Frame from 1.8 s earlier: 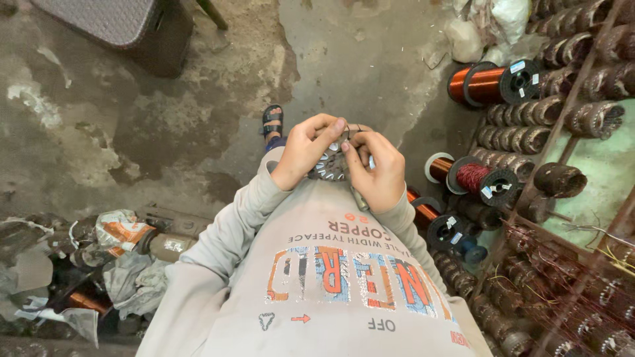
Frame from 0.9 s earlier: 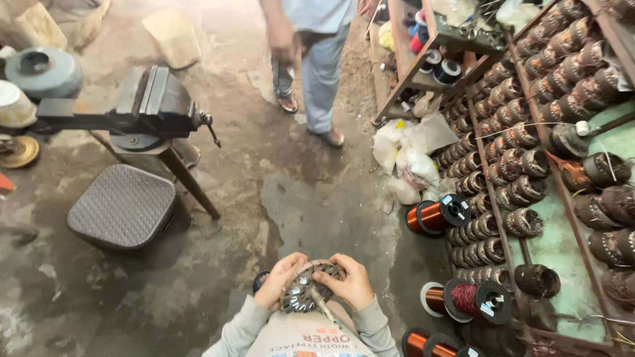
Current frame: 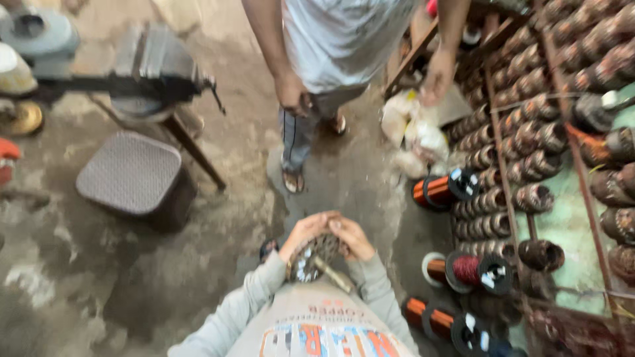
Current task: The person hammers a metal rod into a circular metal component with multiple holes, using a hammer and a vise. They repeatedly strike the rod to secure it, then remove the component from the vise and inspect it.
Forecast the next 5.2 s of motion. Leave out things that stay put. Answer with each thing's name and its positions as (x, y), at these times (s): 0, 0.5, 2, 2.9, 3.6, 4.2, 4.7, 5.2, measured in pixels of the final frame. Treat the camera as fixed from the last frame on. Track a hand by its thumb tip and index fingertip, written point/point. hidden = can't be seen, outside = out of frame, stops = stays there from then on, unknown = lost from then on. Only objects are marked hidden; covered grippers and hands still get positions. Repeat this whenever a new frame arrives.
round slotted metal stator core with shaft: (317, 258) (353, 284) hidden hidden hidden hidden hidden hidden
bunch of small white insulation pieces: (351, 243) (378, 255) (363, 241) (347, 238) stops
left hand: (322, 216)/(334, 215) (352, 255)/(350, 270) (344, 232)/(350, 227) (349, 245)/(353, 229) (350, 241)/(353, 231) stops
right hand: (335, 225)/(328, 227) (376, 242)/(366, 244) (367, 219)/(358, 231) (351, 222)/(342, 220) stops

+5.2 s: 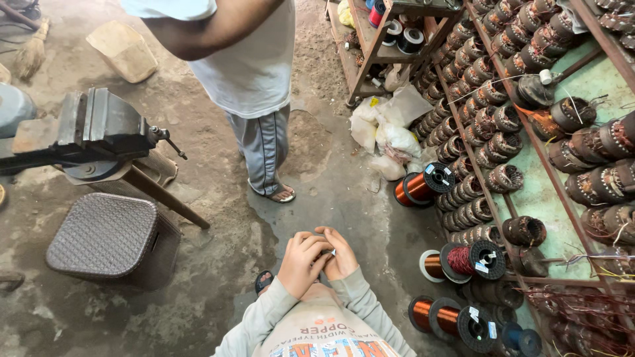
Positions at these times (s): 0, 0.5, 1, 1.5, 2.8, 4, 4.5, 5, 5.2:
round slotted metal stator core with shaft: hidden hidden hidden (360, 3) (360, 3) (362, 140) (305, 201) (290, 314) (306, 336)
bunch of small white insulation pieces: (332, 253) (332, 255) (330, 254) (333, 254) hidden (451, 230) hidden hidden hidden
left hand: (328, 258)/(329, 249) (327, 259)/(329, 248) (326, 259)/(327, 246) (330, 262)/(330, 247) (328, 262)/(327, 247) (364, 127)/(355, 107) (306, 235)/(292, 202) (275, 312)/(262, 285) (288, 321)/(275, 300)
right hand: (331, 232)/(321, 232) (328, 234)/(321, 231) (328, 232)/(320, 231) (326, 232)/(321, 232) (326, 231)/(320, 238) (424, 207)/(432, 204) (321, 264)/(335, 264) (291, 349)/(315, 349) outside

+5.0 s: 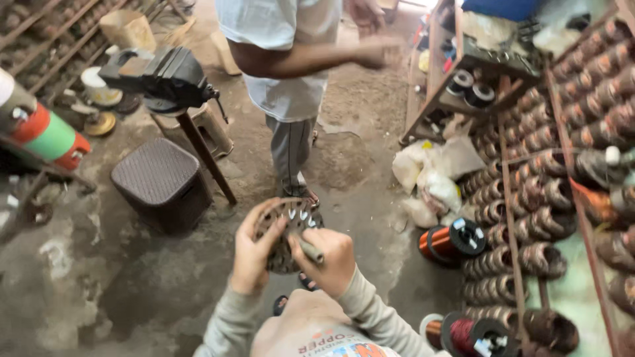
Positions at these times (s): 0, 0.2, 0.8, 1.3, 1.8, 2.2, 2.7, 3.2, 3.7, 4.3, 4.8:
round slotted metal stator core with shaft: (289, 234) (292, 264) (316, 311) (347, 341) outside outside outside outside outside outside outside
left hand: (280, 222)/(276, 202) (281, 249)/(276, 232) (301, 298)/(295, 277) (326, 332)/(328, 300) outside/(290, 343) outside outside outside outside outside outside
right hand: (288, 243)/(306, 252) (292, 276)/(308, 279) (316, 316)/(334, 317) (347, 355)/(365, 350) outside outside outside outside outside outside outside

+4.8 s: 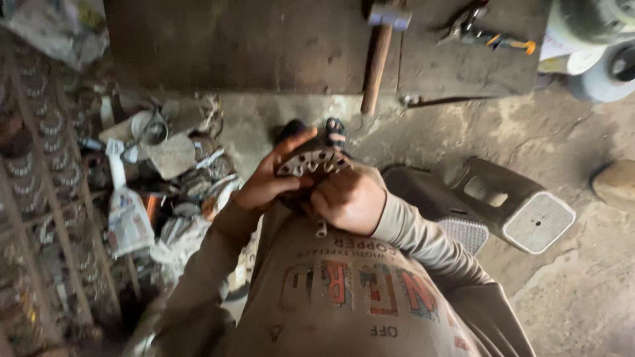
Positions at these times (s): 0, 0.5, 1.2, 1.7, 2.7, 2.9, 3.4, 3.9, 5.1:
round slotted metal stator core with shaft: (313, 177) (284, 98) (316, 8) (331, 12) (335, 31) (341, 29) (345, 38) (353, 33) (360, 37)
left hand: (310, 184)/(314, 132) (287, 98)/(283, 66) outside (330, 3)/outside (321, 8)/(322, 1) (332, 28)/(333, 14) (338, 32)/(336, 20) (359, 1)/outside (354, 29)/(361, 20)
right hand: (322, 202)/(329, 196) (303, 100)/(319, 97) (330, 10)/outside outside (383, 28)/(378, 25) (377, 32)/(375, 28) (354, 34)/(363, 16) (355, 34)/(356, 17) (362, 29)/(361, 15)

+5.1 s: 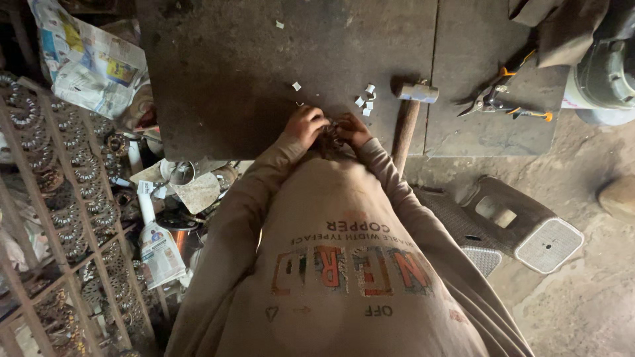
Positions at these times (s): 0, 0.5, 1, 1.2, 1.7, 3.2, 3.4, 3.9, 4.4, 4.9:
round slotted metal stator core with shaft: (331, 137) (324, 133) (317, 131) (318, 132) (320, 136) (308, 136) (313, 137) (319, 133) (314, 136) (313, 133)
small white insulation piece: (300, 104) (300, 104) (300, 104) (300, 104) (300, 104) (300, 104) (300, 104) (300, 104) (300, 104) (281, 106)
left hand: (324, 126)/(331, 119) (322, 114)/(317, 101) (328, 110)/(331, 96) (329, 112)/(336, 94) (335, 110)/(341, 101) (330, 113)/(334, 104) (323, 116)/(330, 106) (313, 129)/(313, 115) (318, 124)/(315, 107) (313, 123)/(311, 106)
right hand: (333, 127)/(330, 112) (330, 125)/(327, 110) (320, 119)/(316, 107) (320, 118)/(321, 103) (325, 121)/(326, 111) (314, 118)/(313, 110) (311, 122)/(308, 119) (315, 112)/(312, 106) (319, 120)/(314, 112) (320, 120)/(314, 109)

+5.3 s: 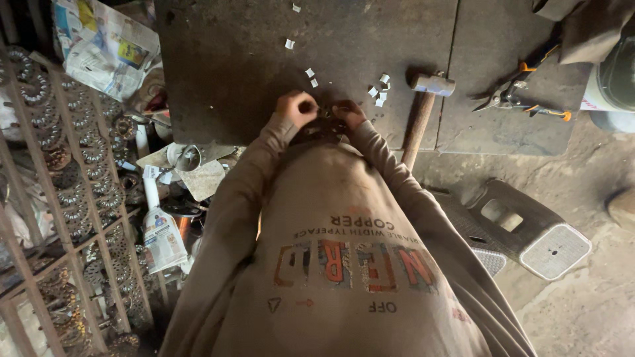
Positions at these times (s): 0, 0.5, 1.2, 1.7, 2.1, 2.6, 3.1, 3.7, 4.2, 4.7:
round slotted metal stator core with shaft: (323, 123) (325, 124) (326, 124) (328, 125) (326, 127) (316, 123) (302, 110) (342, 73) (465, 226) outside
wooden-handled hammer with blue head: (423, 110) (423, 110) (423, 110) (423, 110) (423, 110) (423, 110) (423, 110) (521, 97) outside outside
small white insulation piece: hidden (303, 90) (295, 75) (295, 75) (295, 75) (295, 75) (295, 75) (295, 75) (295, 75) hidden
left hand: (322, 105)/(319, 99) (331, 116)/(325, 107) (333, 111)/(328, 105) (330, 112)/(324, 104) (327, 112)/(322, 104) (317, 112)/(312, 103) (304, 103)/(288, 78) (336, 67)/(324, 57) (459, 224)/(463, 212) outside
right hand: (331, 105)/(331, 99) (329, 101)/(325, 95) (331, 105)/(322, 98) (329, 104)/(320, 105) (329, 112)/(314, 106) (320, 106)/(309, 106) (372, 96)/(386, 93) (440, 104)/(452, 107) (433, 342)/(438, 342) outside

